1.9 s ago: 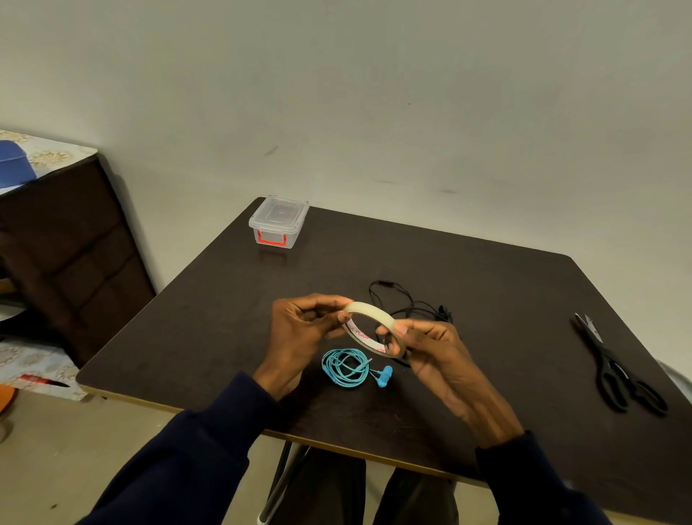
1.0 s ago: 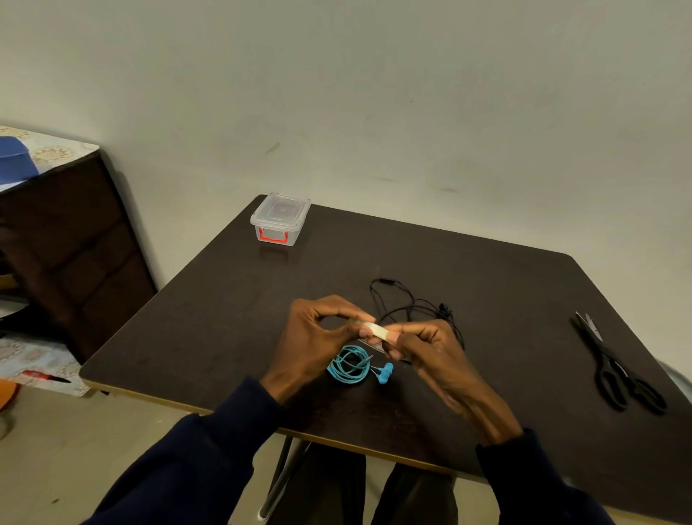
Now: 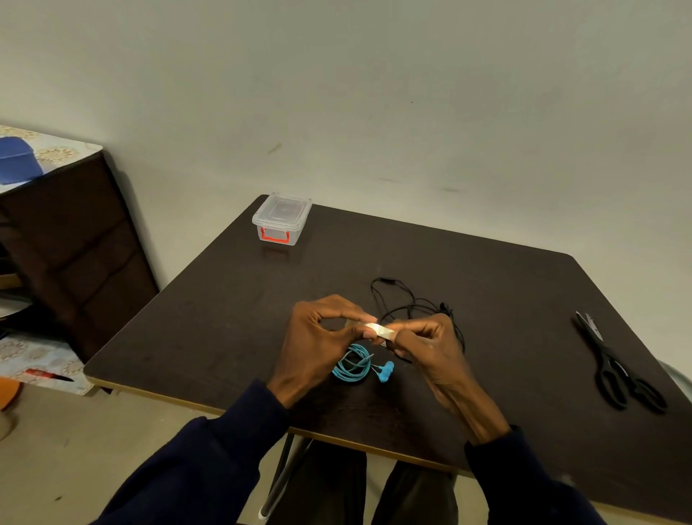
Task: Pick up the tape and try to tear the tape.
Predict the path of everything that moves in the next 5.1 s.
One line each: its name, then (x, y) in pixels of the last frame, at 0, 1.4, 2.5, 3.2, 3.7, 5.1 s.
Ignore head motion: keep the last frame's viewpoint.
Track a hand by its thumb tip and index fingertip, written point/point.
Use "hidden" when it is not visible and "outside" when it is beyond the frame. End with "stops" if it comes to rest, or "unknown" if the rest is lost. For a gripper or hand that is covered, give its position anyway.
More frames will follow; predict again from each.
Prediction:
roll of clear tape: (379, 334) (371, 333) (367, 339) (373, 341) (369, 344) (371, 328)
left hand: (371, 328)/(369, 315) (361, 326)/(361, 310) (356, 332)/(354, 316) (364, 334)/(366, 323) (362, 337)/(363, 323) (349, 320)/(348, 303)
right hand: (384, 334)/(376, 332) (384, 334)/(372, 341) (379, 341)/(359, 332) (383, 342)/(375, 349) (376, 332)/(374, 351) (400, 327)/(385, 323)

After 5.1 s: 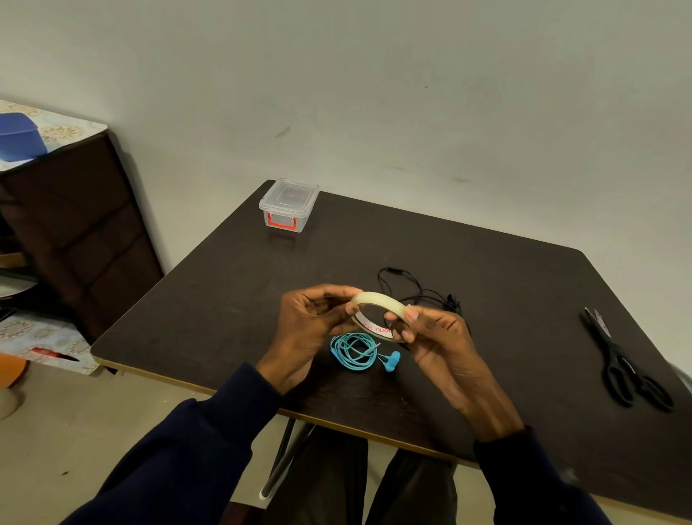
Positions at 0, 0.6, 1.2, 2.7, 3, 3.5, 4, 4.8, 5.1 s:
roll of clear tape: (381, 317) (381, 323) (374, 322) (370, 323) (375, 320) (379, 329) (389, 293) (381, 277) (384, 278)
left hand: (358, 309)/(358, 291) (361, 312)/(365, 296) (349, 310)/(353, 293) (353, 313)/(357, 300) (348, 308)/(354, 296) (355, 311)/(362, 290) (373, 269)/(382, 258) (371, 255)/(369, 251) (375, 257)/(370, 252)
right hand: (410, 317)/(394, 313) (405, 320)/(392, 316) (397, 325)/(386, 328) (384, 326)/(371, 311) (397, 318)/(392, 292) (404, 319)/(404, 295) (410, 271)/(405, 261) (403, 266)/(403, 256) (402, 266)/(403, 251)

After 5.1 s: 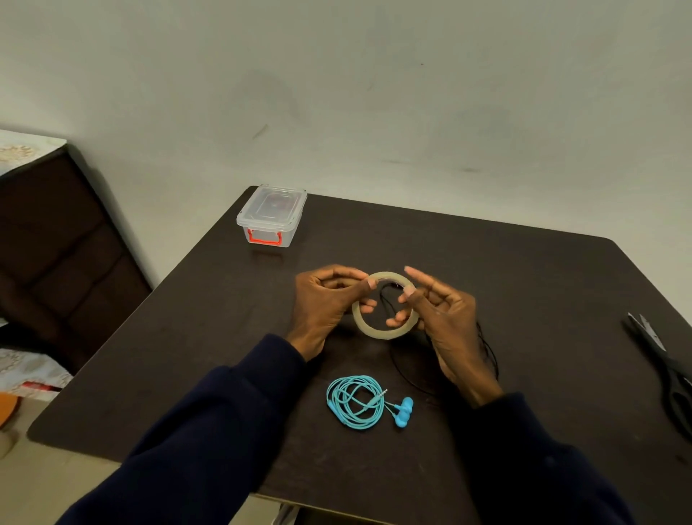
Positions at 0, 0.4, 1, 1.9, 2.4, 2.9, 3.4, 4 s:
roll of clear tape: (386, 305) (393, 323) (392, 305) (390, 317) (386, 318) (392, 297) (380, 292) (383, 296)
left hand: (373, 281)/(366, 273) (384, 293)/(375, 287) (384, 296)/(373, 271) (380, 305)/(380, 286) (384, 309)/(382, 289) (382, 293)/(384, 279) (363, 279)/(372, 272) (366, 281)/(374, 272)
right hand: (406, 289)/(407, 269) (401, 288)/(391, 285) (412, 290)/(406, 281) (403, 312)/(387, 321) (398, 311)/(389, 324) (417, 284)/(400, 302) (404, 302)/(381, 286) (400, 306)/(381, 292)

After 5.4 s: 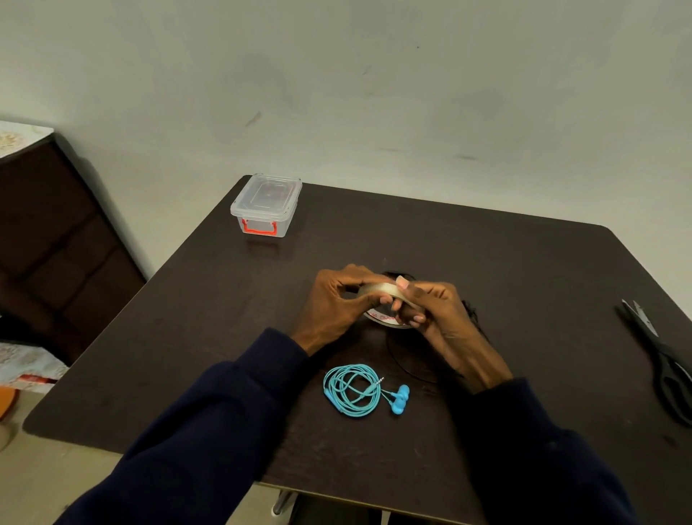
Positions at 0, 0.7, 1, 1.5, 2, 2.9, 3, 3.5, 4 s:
roll of clear tape: (390, 304) (384, 299) (385, 302) (381, 290) (381, 290) (390, 304) (393, 317) (406, 350) (399, 355)
left hand: (388, 292)/(392, 275) (381, 289)/(381, 271) (388, 291)/(387, 273) (371, 278)/(369, 262) (378, 283)/(377, 263) (379, 295)/(378, 276) (369, 303)/(370, 286) (394, 335)/(400, 317) (403, 343)/(407, 314)
right hand: (399, 280)/(390, 306) (400, 285)/(391, 304) (397, 285)/(390, 307) (408, 288)/(388, 288) (408, 282)/(397, 289) (418, 295)/(399, 305) (418, 311)/(404, 319) (432, 339)/(416, 357) (413, 337)/(400, 361)

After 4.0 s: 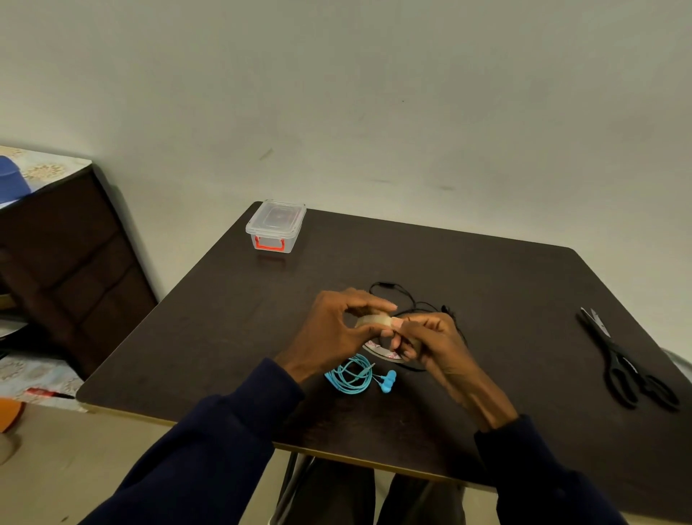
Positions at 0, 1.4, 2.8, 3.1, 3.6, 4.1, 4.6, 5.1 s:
roll of clear tape: (386, 337) (382, 345) (384, 351) (389, 349) (393, 353) (389, 351) (384, 353) (382, 354)
left hand: (389, 327)/(392, 304) (373, 327)/(380, 314) (374, 338)/(379, 330) (373, 337)/(374, 319) (382, 338)/(387, 327) (369, 340)/(374, 325) stops
right hand: (396, 320)/(387, 342) (392, 331)/(375, 341) (385, 332)/(392, 368) (397, 325)/(393, 359) (394, 332)/(398, 364) (401, 334)/(394, 359) (396, 337)/(383, 359) (397, 343)/(380, 359)

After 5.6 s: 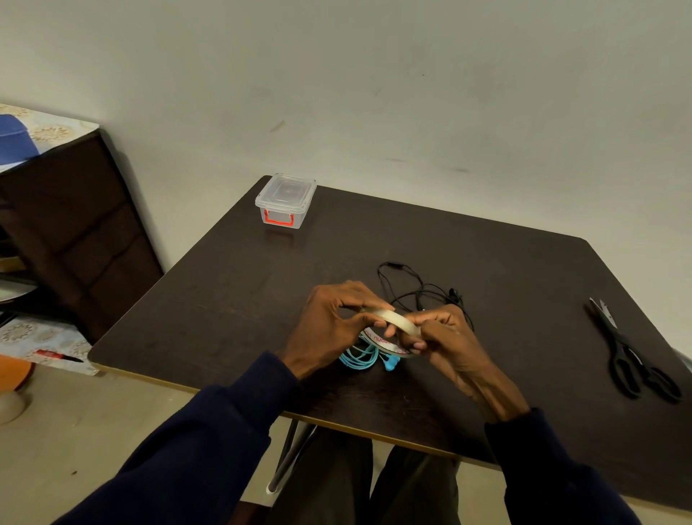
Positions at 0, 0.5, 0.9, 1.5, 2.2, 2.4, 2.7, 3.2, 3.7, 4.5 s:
roll of clear tape: (389, 331) (386, 331) (396, 333) (396, 331) (395, 334) (395, 326) (398, 287) (392, 276) (389, 279) (392, 283)
left hand: (379, 313)/(386, 302) (376, 317)/(381, 295) (371, 324)/(377, 310) (386, 315)/(393, 297) (393, 323)/(399, 310) (398, 315)/(400, 293) (389, 271)/(389, 258) (389, 266)/(389, 253) (384, 269)/(387, 255) (393, 276)/(395, 262)
right hand: (411, 332)/(385, 333) (401, 321)/(389, 332) (411, 315)/(406, 343) (404, 309)/(398, 337) (406, 318)/(405, 347) (403, 306)/(398, 332) (409, 272)/(396, 284) (404, 258)/(395, 276) (405, 272)/(386, 277) (399, 266)/(396, 288)

